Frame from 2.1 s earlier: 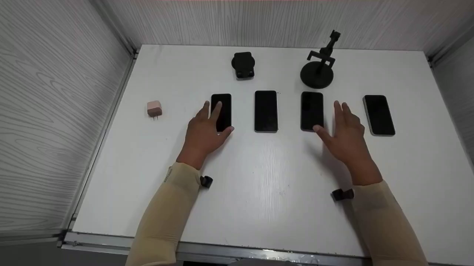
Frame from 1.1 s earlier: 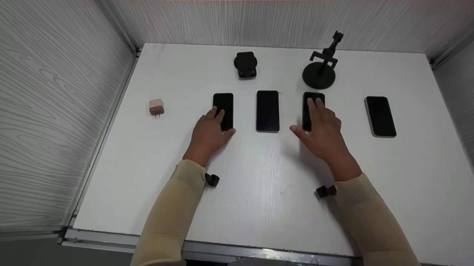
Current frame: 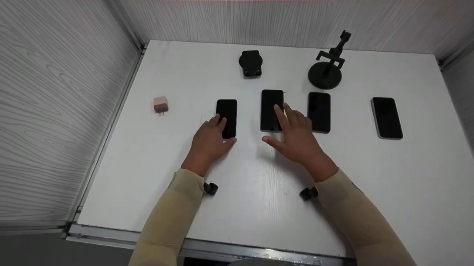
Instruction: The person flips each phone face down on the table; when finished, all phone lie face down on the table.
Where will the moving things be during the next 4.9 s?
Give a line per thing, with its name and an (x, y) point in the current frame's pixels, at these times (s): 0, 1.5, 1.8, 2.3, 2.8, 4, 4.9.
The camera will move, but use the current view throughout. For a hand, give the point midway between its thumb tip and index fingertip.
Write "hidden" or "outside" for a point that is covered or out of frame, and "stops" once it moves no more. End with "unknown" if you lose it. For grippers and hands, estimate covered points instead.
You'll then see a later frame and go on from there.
light blue phone: (226, 119) (227, 136) (226, 137) (225, 137) (225, 138) (223, 141) (221, 139)
left hand: (227, 124) (223, 144) (221, 144) (220, 144) stops
right hand: (266, 118) (240, 128) (237, 126) (234, 125) (231, 128) (228, 129) (226, 124)

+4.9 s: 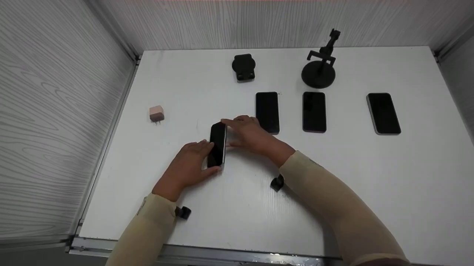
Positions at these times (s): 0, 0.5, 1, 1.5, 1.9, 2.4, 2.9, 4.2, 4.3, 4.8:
light blue phone: (217, 145) (215, 143) (213, 141) (211, 141) (209, 141) (205, 142) (201, 142) stops
left hand: (214, 152) (214, 150) (211, 148) (207, 145) (201, 145) (195, 147) (190, 148) stops
right hand: (221, 129) (217, 126) (212, 134) (210, 144) (211, 144) (209, 146) (207, 147) (203, 145) unknown

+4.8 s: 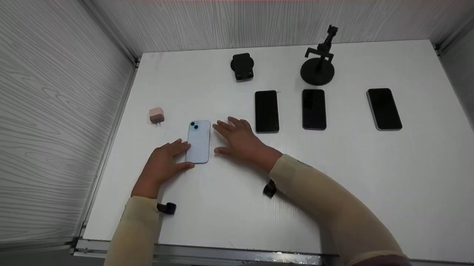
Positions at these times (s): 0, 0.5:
right hand: (212, 133) (246, 98)

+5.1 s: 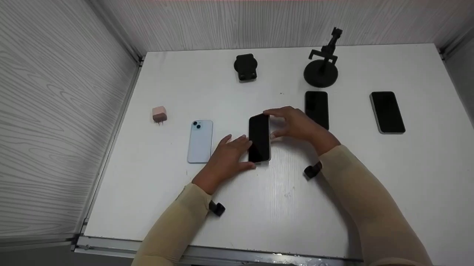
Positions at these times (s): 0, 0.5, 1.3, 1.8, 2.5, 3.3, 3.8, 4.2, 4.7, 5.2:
left hand: (251, 150) (256, 145) (249, 141) (247, 142) (243, 144) (241, 150) stops
right hand: (264, 121) (258, 120) (253, 133) (254, 140) (256, 144) (257, 150) stops

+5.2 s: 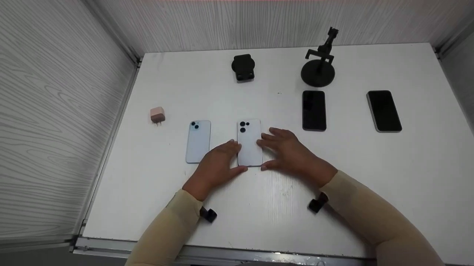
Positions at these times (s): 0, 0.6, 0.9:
right hand: (256, 150) (300, 108) (314, 96)

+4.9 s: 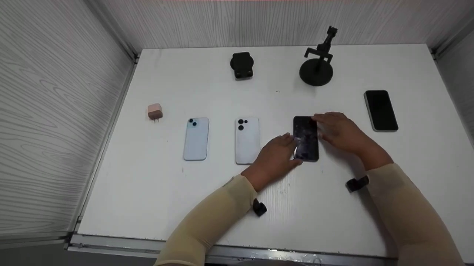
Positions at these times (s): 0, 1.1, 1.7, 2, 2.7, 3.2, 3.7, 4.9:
left hand: (295, 147) (297, 146) (301, 148) (304, 148) (304, 142) (300, 142) (295, 145) (292, 148)
right hand: (312, 122) (314, 122) (315, 119) (314, 120) (307, 126) (305, 132) (307, 135) (307, 138)

